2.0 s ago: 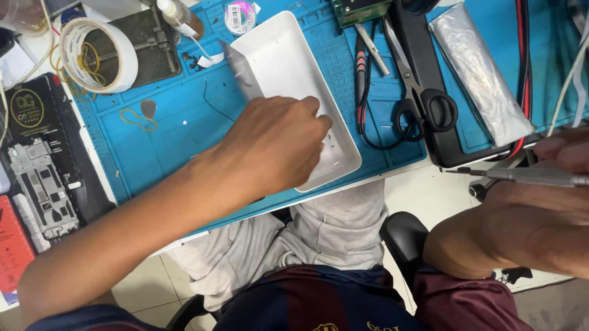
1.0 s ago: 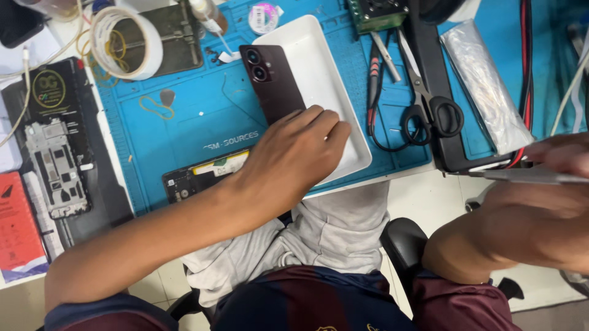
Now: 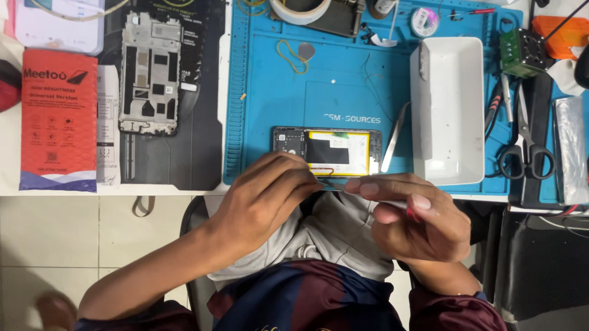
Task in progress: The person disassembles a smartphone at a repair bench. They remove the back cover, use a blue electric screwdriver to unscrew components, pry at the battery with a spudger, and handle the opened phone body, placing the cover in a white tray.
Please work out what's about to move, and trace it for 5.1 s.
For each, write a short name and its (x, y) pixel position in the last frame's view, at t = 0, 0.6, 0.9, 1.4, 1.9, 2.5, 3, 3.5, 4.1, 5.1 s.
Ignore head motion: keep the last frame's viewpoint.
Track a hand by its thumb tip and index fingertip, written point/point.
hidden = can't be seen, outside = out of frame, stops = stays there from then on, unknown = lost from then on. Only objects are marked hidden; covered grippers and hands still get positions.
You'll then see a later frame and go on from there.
silver screwdriver with red cap: (375, 196) (374, 183) (368, 170) (417, 129) (417, 122) (328, 112) (321, 113) (318, 108) hidden outside
opened phone body with yellow-edged battery: (327, 152) (327, 152) (327, 152) (327, 152) (327, 152) (339, 151) (336, 150) (339, 153) (360, 155) (360, 155)
left hand: (310, 193)/(311, 179) (323, 188)/(323, 177) (320, 177)/(318, 162) (296, 188)/(295, 115) (297, 187)/(292, 107) (299, 183)/(291, 103) (301, 180)/(292, 102) (301, 181)/(290, 100) (289, 138)/(266, 58) (480, 122)/(479, 118)
right hand: (379, 206)/(408, 187) (360, 187)/(401, 158) (355, 174)/(389, 150) (416, 123)/(445, 103) (419, 117)/(452, 91) (325, 113)/(338, 85) (322, 115)/(314, 94) (311, 119)/(309, 88) (310, 122)/(308, 90) outside

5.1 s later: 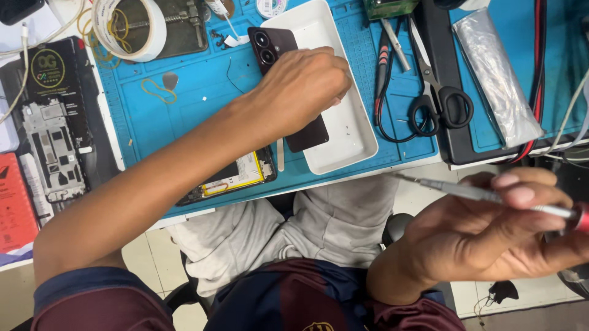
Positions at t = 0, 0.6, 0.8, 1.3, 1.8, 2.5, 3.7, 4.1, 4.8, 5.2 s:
dark phone back cover: (285, 85) (285, 85) (285, 85) (285, 85) (285, 85) (285, 85) (297, 85) (290, 74) stops
silver screwdriver with red cap: (488, 195) (320, 141) (204, 156) (224, 139) (235, 131) (227, 121) (224, 134) (235, 219) (351, 139) (271, 145)
left hand: (336, 99)/(330, 96) (235, 133)/(230, 122) (215, 148)/(206, 137) (216, 152)/(206, 142) (238, 149)/(232, 141) (239, 130)/(242, 114) (292, 55)/(291, 44) (344, 130)/(345, 119) (323, 114)/(318, 100) (243, 153)/(246, 139)
right hand: (523, 218)/(554, 211) (348, 140)/(373, 124) (236, 138)/(211, 133) (247, 124)/(222, 109) (255, 114)/(225, 95) (238, 113)/(207, 94) (219, 149)/(204, 126) (205, 238)/(203, 207) (344, 127)/(349, 106) (302, 141)/(295, 131)

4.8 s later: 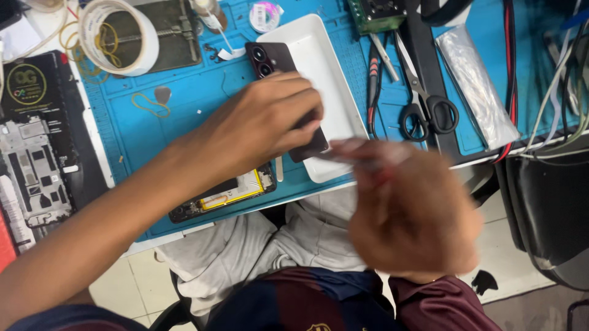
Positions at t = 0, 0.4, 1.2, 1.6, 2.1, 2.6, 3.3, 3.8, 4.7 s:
dark phone back cover: (279, 75) (279, 75) (279, 75) (279, 75) (279, 75) (279, 75) (279, 75) (279, 75) (289, 106)
silver screwdriver with red cap: (354, 159) (275, 163) (235, 185) (239, 179) (238, 151) (234, 141) (233, 142) (230, 143) (223, 168)
opened phone body with yellow-edged battery: (224, 190) (224, 190) (224, 190) (224, 190) (224, 190) (222, 186) (221, 189) (219, 188) (210, 183)
left hand: (316, 129)/(311, 116) (238, 168)/(242, 155) (228, 181)/(222, 171) (239, 174)/(229, 168) (247, 171)/(240, 153) (252, 166)/(239, 138) (255, 164)/(241, 149) (254, 167)/(240, 150) (274, 87)/(270, 75)
right hand: (345, 147)/(353, 131) (303, 158)/(300, 151) (263, 173)/(254, 172) (263, 157)/(245, 153) (244, 146)/(218, 127) (241, 136)/(216, 114) (236, 154)/(218, 120) (233, 146)/(210, 119) (200, 186)/(180, 166)

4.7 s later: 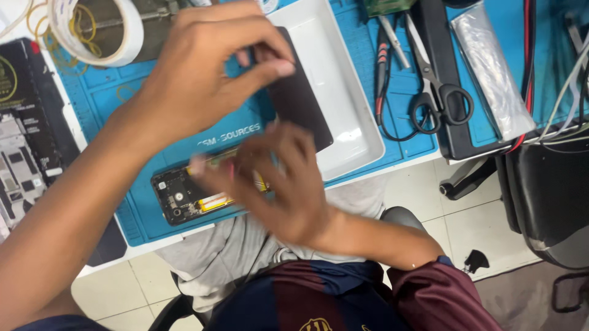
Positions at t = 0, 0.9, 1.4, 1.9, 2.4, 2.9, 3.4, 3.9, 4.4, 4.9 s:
dark phone back cover: (296, 94) (285, 76) stops
silver screwdriver with red cap: (235, 168) (359, 256) (299, 170) (263, 181) (265, 172) (233, 158) (240, 154) (242, 141) (238, 142) (231, 151)
left hand: (284, 75)/(279, 60) (342, 135)/(349, 122) (243, 171)/(242, 161) (247, 178)/(231, 170) (238, 174)/(238, 164) (234, 161)/(234, 159) (257, 159)/(257, 155) (245, 149)/(247, 145) (239, 143)/(239, 139) (232, 122)/(224, 119)
right hand: (209, 189)/(187, 169) (340, 268)/(332, 236) (324, 163)/(339, 143) (290, 174)/(294, 157) (283, 157)/(280, 141) (243, 139)/(213, 124) (249, 138)/(225, 126) (251, 127)/(225, 107) (249, 129)/(217, 109) (242, 146)/(208, 132)

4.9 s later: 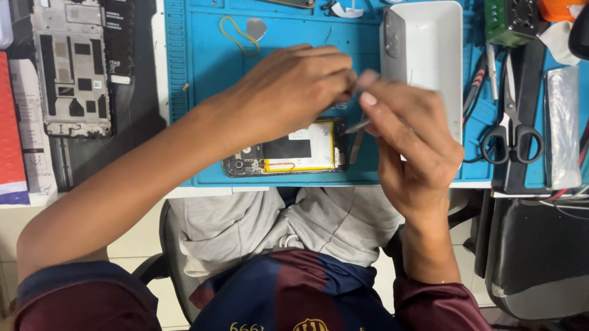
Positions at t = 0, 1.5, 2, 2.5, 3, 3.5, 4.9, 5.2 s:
dark phone back cover: (394, 64) (454, 99) (412, 90) stops
silver screwdriver with red cap: (363, 123) (364, 135) (351, 142) (523, 111) (446, 82) (424, 113) (409, 113) (409, 113)
opened phone body with yellow-edged battery: (286, 147) (286, 147) (286, 147) (286, 147) (285, 146) (322, 171) (321, 121) (311, 119)
left hand: (341, 98)/(336, 91) (464, 78)/(478, 63) (397, 46)/(427, 13) (265, 175)/(255, 82) (247, 183)/(232, 94) (317, 215)/(289, 118) (273, 119)/(312, 140) (255, 105)/(317, 112)
right hand: (363, 123)/(362, 97) (347, 143)/(356, 118) (338, 143)/(342, 118) (544, 107)/outside (453, 96)/(478, 102) (425, 125)/(430, 125) (354, 162)/(338, 158) (347, 165)/(331, 163)

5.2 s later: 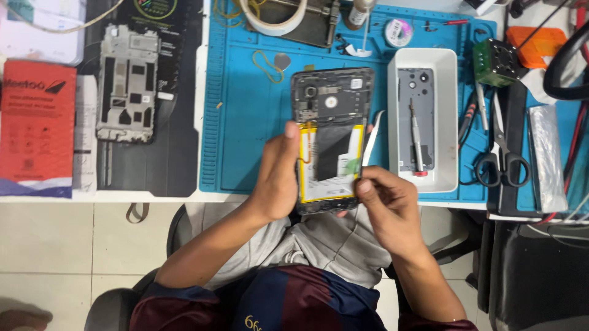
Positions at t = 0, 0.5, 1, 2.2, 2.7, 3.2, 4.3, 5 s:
opened phone body with yellow-edged battery: (330, 141) (314, 149) (514, 261) (513, 168) (418, 137) (368, 123) (120, 128) (191, 98)
blue electric screwdriver: hidden hidden hidden hidden hidden outside (298, 255) (307, 260)
left hand: (287, 125)/(336, 134) (270, 115)/(319, 98) (454, 194)/(505, 194) (426, 132)/(475, 115) (340, 103)/(402, 77) (309, 88)/(392, 77) (165, 185)/(150, 82) (176, 146)/(198, 73)
right hand: (359, 184)/(344, 182) (401, 200)/(389, 187) outside outside unknown

